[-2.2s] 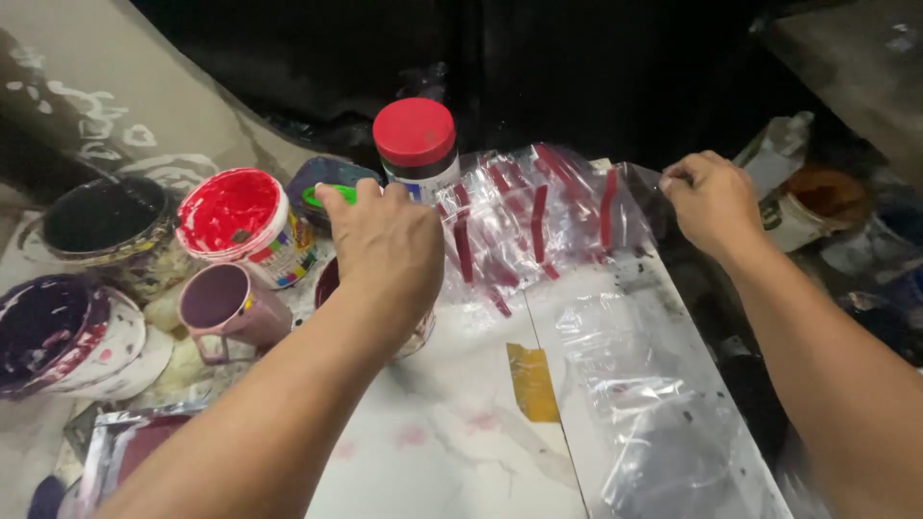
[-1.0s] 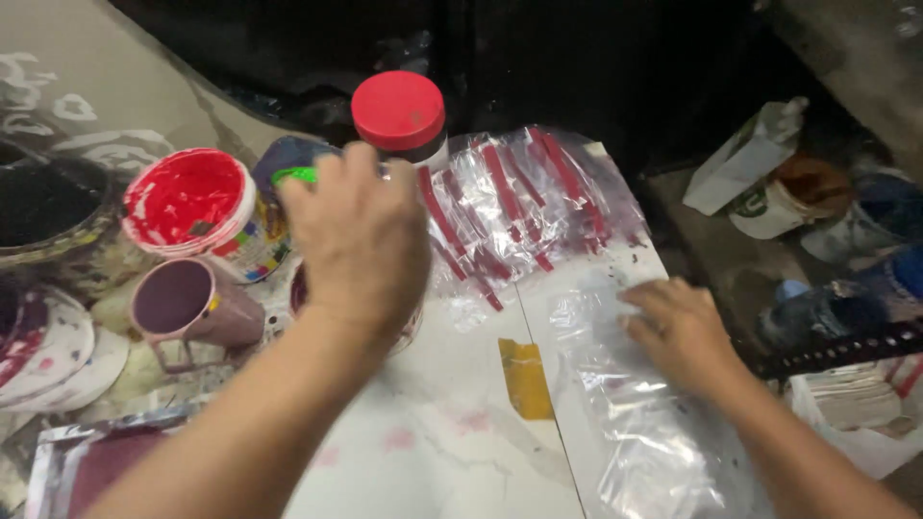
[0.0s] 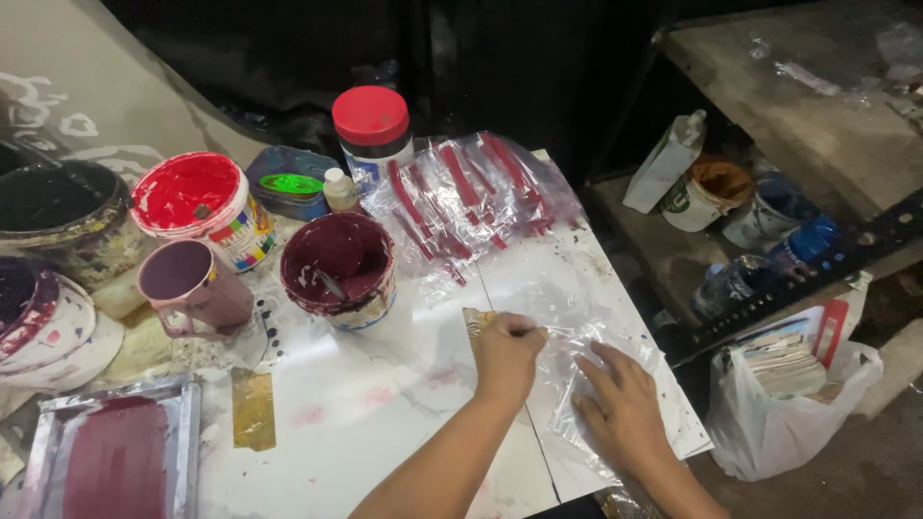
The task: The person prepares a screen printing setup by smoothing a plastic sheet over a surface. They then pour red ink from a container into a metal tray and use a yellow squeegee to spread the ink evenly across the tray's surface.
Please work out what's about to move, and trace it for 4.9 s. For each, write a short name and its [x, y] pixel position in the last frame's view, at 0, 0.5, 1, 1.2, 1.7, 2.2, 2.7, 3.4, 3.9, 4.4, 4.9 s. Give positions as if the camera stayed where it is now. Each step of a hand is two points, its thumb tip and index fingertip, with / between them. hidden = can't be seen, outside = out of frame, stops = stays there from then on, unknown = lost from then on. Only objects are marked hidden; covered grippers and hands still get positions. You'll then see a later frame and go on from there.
plain clear plastic sheet: [580, 368] [514, 383] [456, 385] [456, 385] [460, 394] [447, 382] [433, 402] [445, 396] [430, 418] [418, 422] [418, 429]
left hand: [542, 333]/[537, 327] [476, 360]/[465, 345] [361, 446]/[360, 404] [343, 458]/[355, 416] [376, 441]/[419, 401] [308, 416]/[333, 381] [313, 486]/[320, 457] [324, 455]/[345, 425] [289, 483]/[301, 439] [267, 497]/[272, 475] [257, 501]/[256, 476]
right hand: [580, 397]/[578, 358] [507, 494]/[510, 409] [504, 463]/[484, 408] [516, 477]/[494, 420] [518, 502]/[499, 427] [542, 483]/[522, 418] [529, 463]/[517, 411] [525, 464]/[517, 413] [513, 438]/[507, 399] [510, 437]/[505, 414] [513, 442]/[508, 424]

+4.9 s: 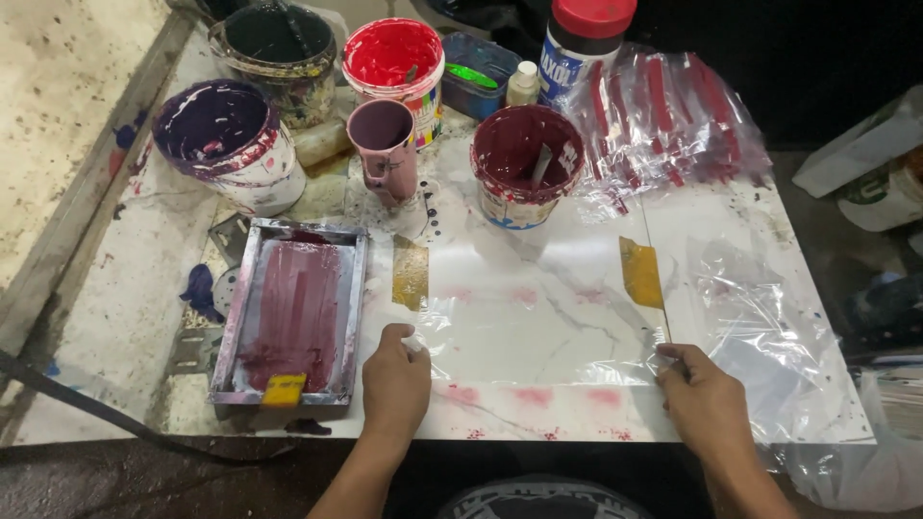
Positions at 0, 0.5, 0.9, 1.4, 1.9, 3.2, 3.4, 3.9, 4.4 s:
left hand: [416, 351]/[411, 332] [407, 356]/[403, 333] [408, 361]/[406, 340] [405, 362]/[396, 340] [503, 382]/[473, 324] [512, 371]/[472, 310] [506, 376]/[468, 312] [460, 345]/[441, 297] [421, 311]/[416, 309]
right hand: [667, 370]/[657, 355] [667, 367]/[660, 349] [676, 370]/[663, 349] [674, 370]/[670, 350] [619, 368]/[625, 328] [601, 356]/[617, 312] [596, 357]/[616, 312] [620, 350]/[634, 310] [655, 320]/[658, 293]

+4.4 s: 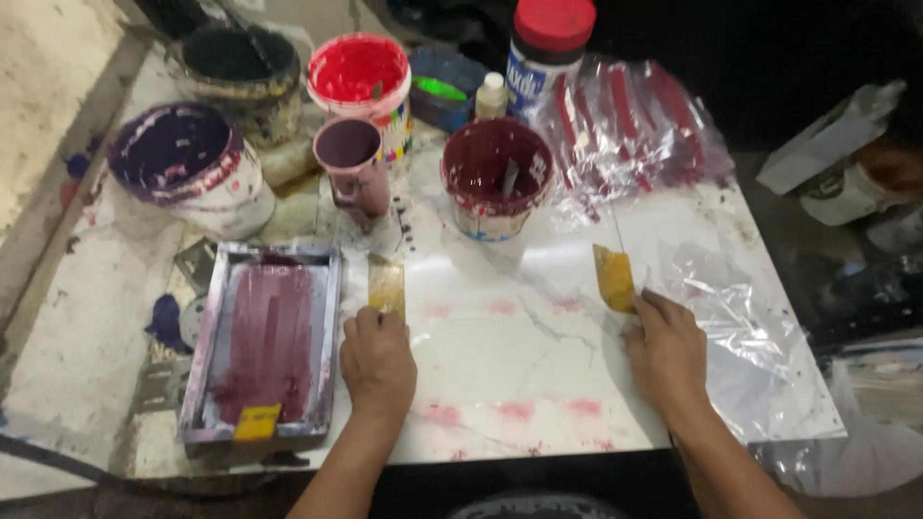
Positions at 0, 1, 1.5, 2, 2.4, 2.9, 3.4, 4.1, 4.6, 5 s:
left hand: [398, 328]/[393, 327] [393, 325]/[393, 336] [391, 327]/[392, 327] [474, 381]/[446, 333] [487, 389]/[441, 332] [476, 381]/[423, 328] [472, 377]/[417, 326] [467, 378]/[418, 333] stops
right hand: [631, 325]/[633, 298] [628, 321]/[631, 313] [629, 320]/[632, 318] [638, 324]/[633, 312] [586, 368]/[598, 322] [587, 370]/[599, 325] [588, 369]/[601, 326] [595, 370]/[606, 332] [604, 364]/[620, 338] [612, 362]/[623, 346]

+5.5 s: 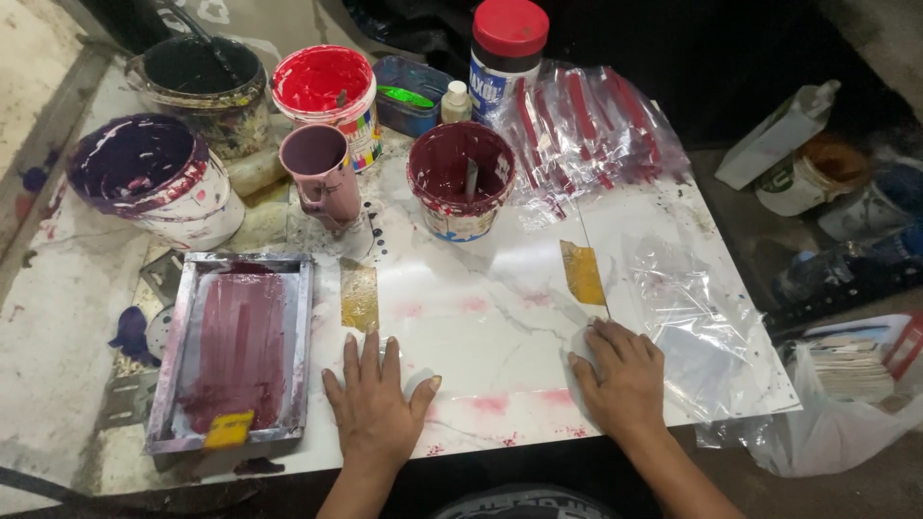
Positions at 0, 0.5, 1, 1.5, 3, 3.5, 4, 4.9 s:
metal screen frame with yellow squeegee: [236, 350] [236, 350] [239, 347] [243, 346] [553, 340] [558, 342] stops
left hand: [434, 379]/[391, 343] [333, 366]/[307, 347] [172, 384]/[150, 392] [182, 383]/[170, 387] [503, 368]/[490, 380] [510, 370]/[496, 383] [509, 372]/[496, 387] [511, 374]/[500, 391]
right hand: [578, 357]/[589, 335] [544, 369]/[541, 341] [308, 370]/[334, 378] [287, 375]/[316, 380] [632, 416]/[626, 420] [639, 417]/[634, 419] stops

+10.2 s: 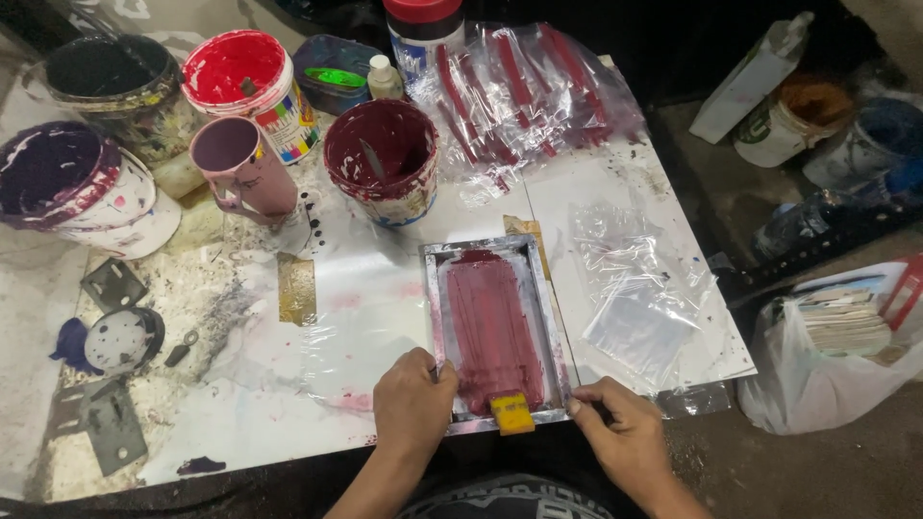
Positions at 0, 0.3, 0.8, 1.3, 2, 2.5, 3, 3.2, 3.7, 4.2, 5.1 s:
left hand: [444, 367]/[434, 383] [448, 364]/[436, 378] [451, 359]/[439, 320] [379, 282]/[360, 257] [438, 336]/[418, 330] [446, 348]/[434, 344] [444, 349]/[435, 343] [442, 349]/[435, 346] [446, 350]/[441, 311] [447, 313]/[424, 284] [344, 204]/[350, 186]
right hand: [573, 405]/[568, 401] [574, 407]/[564, 379] [577, 403]/[566, 379] [496, 300]/[489, 274] [585, 391]/[587, 370] [577, 405]/[573, 381] [574, 408]/[571, 379] [573, 407]/[570, 380] [575, 402]/[565, 379] [543, 317]/[542, 311] [439, 192]/[431, 177]

